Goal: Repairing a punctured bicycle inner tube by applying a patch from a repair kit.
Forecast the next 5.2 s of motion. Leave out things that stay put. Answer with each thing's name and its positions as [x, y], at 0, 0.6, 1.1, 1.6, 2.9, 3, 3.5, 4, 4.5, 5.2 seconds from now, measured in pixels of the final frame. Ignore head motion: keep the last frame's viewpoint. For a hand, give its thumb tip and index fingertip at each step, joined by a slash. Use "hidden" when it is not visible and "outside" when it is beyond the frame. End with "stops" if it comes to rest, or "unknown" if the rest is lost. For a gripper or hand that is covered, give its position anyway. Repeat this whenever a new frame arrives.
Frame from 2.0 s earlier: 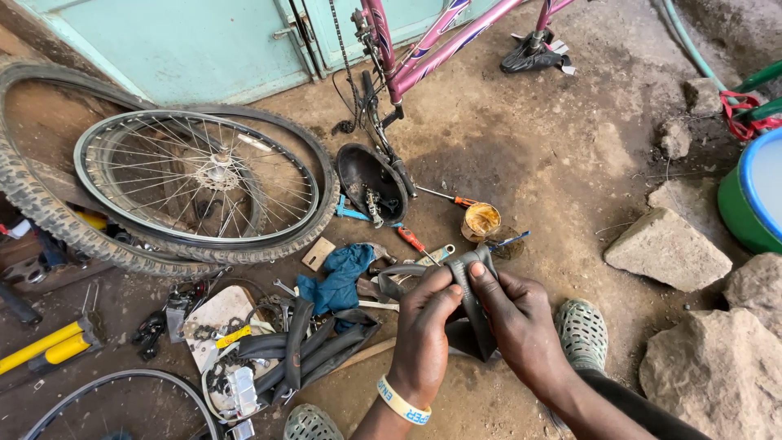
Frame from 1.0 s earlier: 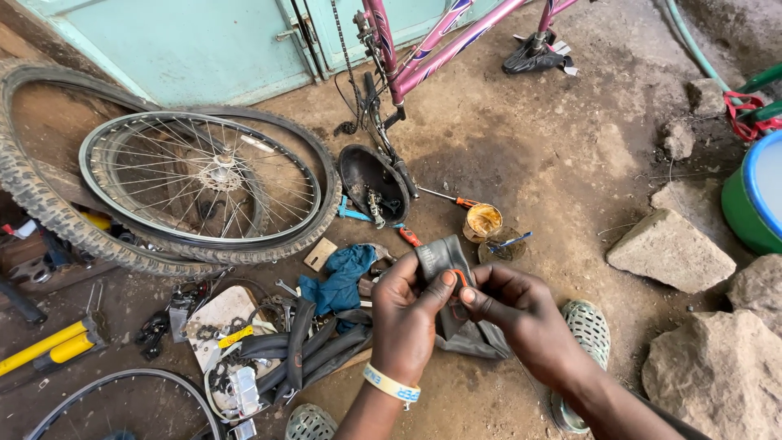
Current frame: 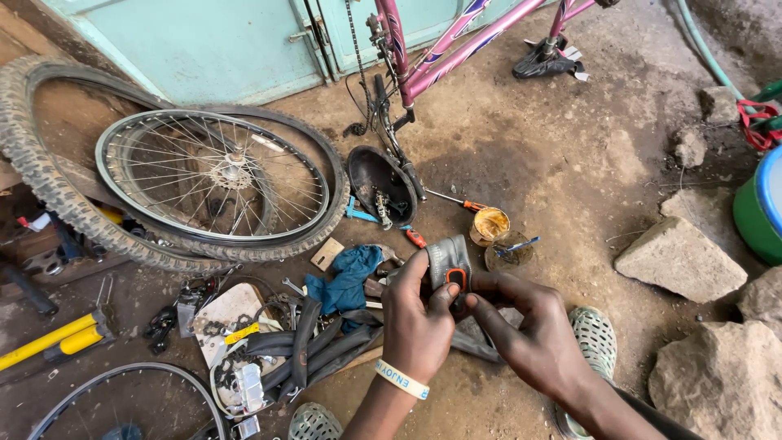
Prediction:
black inner tube with orange-edged patch: [455, 280] [475, 286] [477, 290] [477, 290] [460, 277] [462, 275] [466, 292] [475, 301] [459, 278] [454, 277]
left hand: [447, 293]/[451, 273] [470, 292]/[478, 267] [477, 298]/[486, 279] [488, 310]/[489, 300] [464, 286]/[469, 281] [465, 291]/[467, 287] [463, 279]/[470, 265] [471, 288]/[474, 268] [454, 275]/[456, 259] [446, 284]/[451, 253]
right hand: [467, 302]/[455, 287] [493, 271]/[492, 299] [488, 264]/[476, 295] [481, 267]/[491, 299] [462, 290]/[463, 301] [463, 288]/[472, 305] [491, 270]/[477, 307] [480, 273]/[486, 307] [458, 298]/[464, 309] [457, 307]/[456, 296]

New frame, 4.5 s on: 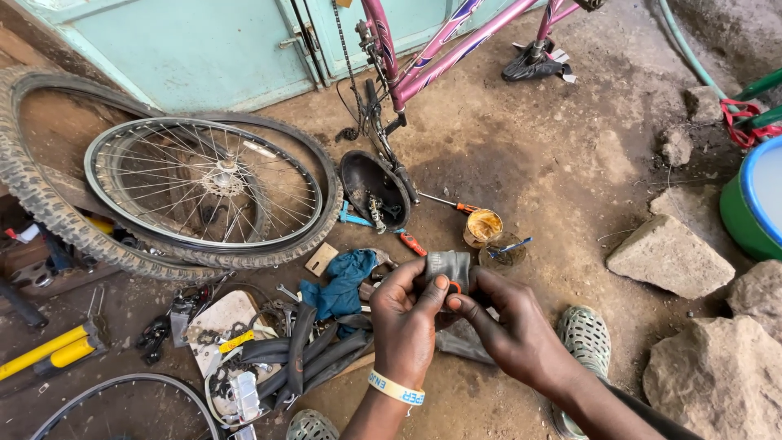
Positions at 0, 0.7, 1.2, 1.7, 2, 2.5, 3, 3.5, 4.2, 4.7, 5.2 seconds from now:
black inner tube with orange-edged patch: [451, 280] [446, 279] [459, 269] [455, 278] [461, 270] [464, 275] [457, 271] [455, 280] [458, 279] [457, 286] [470, 288]
left hand: [446, 277]/[447, 261] [438, 287]/[442, 256] [455, 280]/[452, 242] [446, 295]/[448, 253] [453, 283]/[456, 250] [448, 291]/[458, 258] [455, 279]/[454, 256] [445, 298]/[453, 274] [460, 283]/[457, 272] [445, 273]/[454, 258] [468, 303]/[472, 260]
right hand: [449, 300]/[457, 311] [449, 309]/[448, 298] [470, 285]/[463, 286] [461, 298]/[462, 294] [473, 280]/[464, 285] [466, 290]/[459, 288] [464, 281]/[461, 292] [459, 301]/[464, 304] [464, 285]/[482, 308] [485, 262]/[457, 281] [470, 274]/[472, 291]

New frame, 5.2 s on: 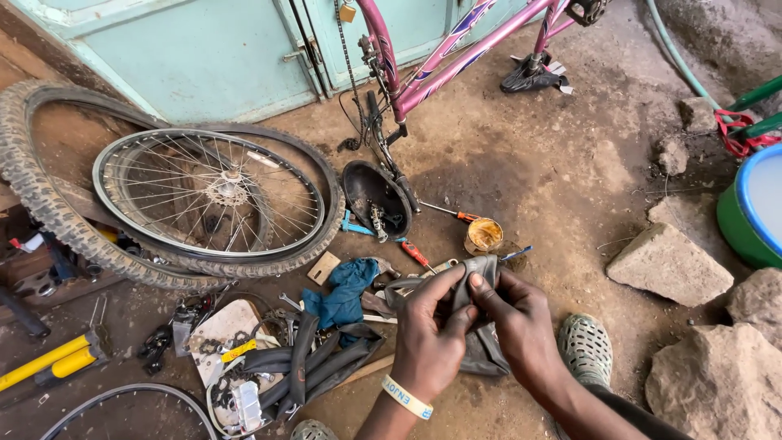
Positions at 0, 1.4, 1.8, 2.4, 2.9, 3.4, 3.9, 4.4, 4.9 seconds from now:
black inner tube with orange-edged patch: [472, 296] [442, 288] [404, 287] [406, 307] [405, 324] [374, 309] [374, 313] [402, 332] [411, 342]
red-handled screwdriver: [423, 260] [423, 260] [423, 260] [423, 260] [423, 260] [423, 260] [403, 255] [385, 266] [398, 324]
left hand: [470, 311]/[473, 267] [455, 297]/[456, 277] [389, 263]/[390, 264] [392, 267]/[397, 270] [379, 296]/[386, 305] [367, 309]/[374, 315] [365, 311]/[374, 315] [406, 332]/[409, 345] [410, 339]/[417, 344]
right hand: [471, 281]/[473, 298] [463, 288]/[456, 297] [490, 263]/[478, 275] [461, 273]/[453, 281] [455, 275]/[457, 281] [427, 275]/[433, 274] [424, 271]/[433, 275] [456, 248]/[452, 250] [458, 251]/[443, 282]

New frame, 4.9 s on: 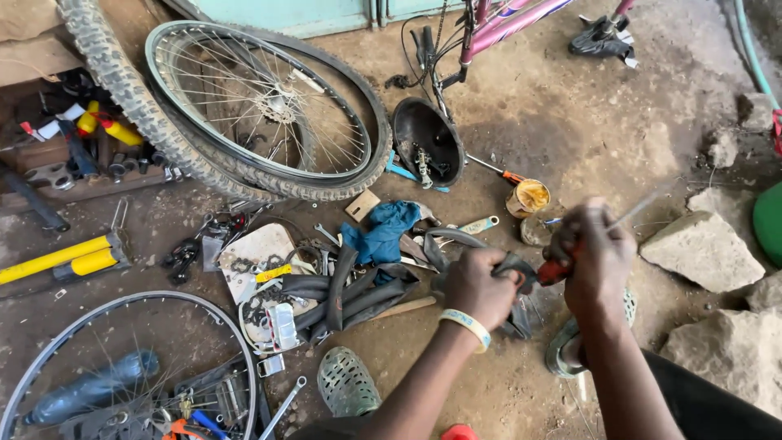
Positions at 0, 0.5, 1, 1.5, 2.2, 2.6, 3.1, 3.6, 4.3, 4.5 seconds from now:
black inner tube with orange-edged patch: [513, 279] [460, 272] [450, 248] [445, 243] [445, 249] [445, 248] [445, 250] stops
red-handled screwdriver: [586, 244] [474, 229] [447, 189] [480, 205] [454, 189] [451, 182] [447, 184] [453, 181] [446, 185] [443, 188]
left hand: [513, 276]/[519, 282] [434, 254]/[433, 255] [421, 202]/[413, 197] [427, 207]/[422, 205] [416, 204]/[410, 207] [419, 212]/[411, 206] stops
right hand: [589, 193]/[564, 223] [460, 246]/[461, 243] [447, 199]/[452, 198] [479, 196]/[474, 198] [444, 189]/[449, 185] [441, 182]/[443, 177] [434, 186]/[438, 183] [443, 181]/[445, 174] [437, 188]/[440, 187] [436, 192]/[434, 190]

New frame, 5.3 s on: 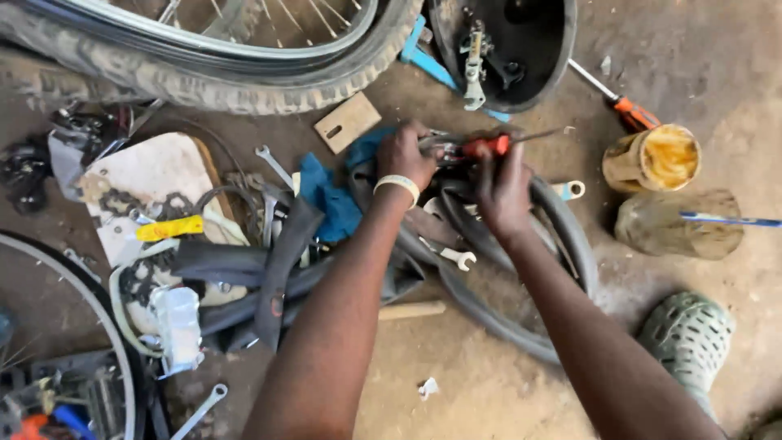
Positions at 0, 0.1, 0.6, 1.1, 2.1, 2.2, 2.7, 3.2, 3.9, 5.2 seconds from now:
red-handled screwdriver: [506, 143] [521, 133] [514, 127] [500, 147] [527, 137] [525, 143] [508, 139] [487, 145] [524, 117] [487, 133]
right hand: [478, 151]/[494, 141] [487, 135]/[501, 127] [498, 126]/[504, 124] [476, 147]/[480, 139] [500, 132]/[507, 124] [490, 135]/[502, 129] [477, 138]/[483, 137] [464, 147]/[469, 143] [492, 117]/[491, 104] [468, 141]/[468, 136]

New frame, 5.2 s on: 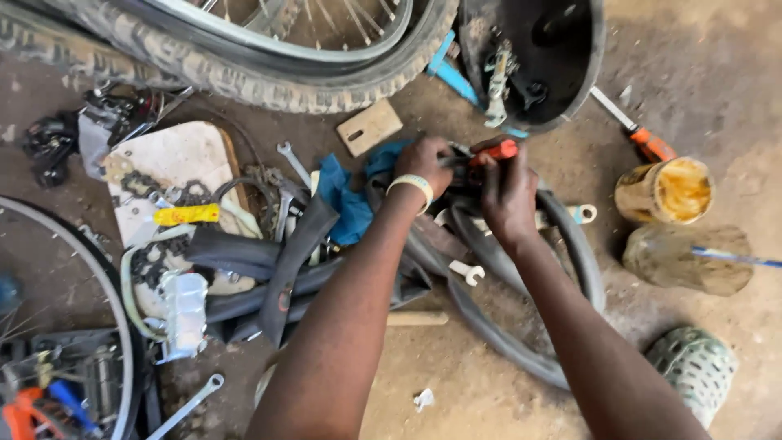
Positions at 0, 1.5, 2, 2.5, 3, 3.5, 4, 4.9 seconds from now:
black inner tube with orange-edged patch: [483, 247] [484, 246] [484, 249] [482, 249] [484, 243] [480, 248] [482, 250] [547, 321]
red-handled screwdriver: [511, 149] [522, 156] [527, 161] [543, 156] [532, 158] [501, 159] [527, 146] [733, 336]
left hand: [451, 167]/[453, 157] [452, 159]/[445, 162] [456, 169]/[447, 161] [459, 162]/[443, 155] [456, 157]/[449, 156] [455, 152]/[448, 152] [458, 162]/[449, 159] [527, 247]/[510, 236]
right hand: [491, 155]/[491, 150] [498, 163]/[506, 166] [499, 161]/[502, 163] [515, 154]/[514, 156] [504, 164]/[503, 166] [489, 162]/[489, 163] [503, 152]/[494, 154] [684, 313]/[667, 340]

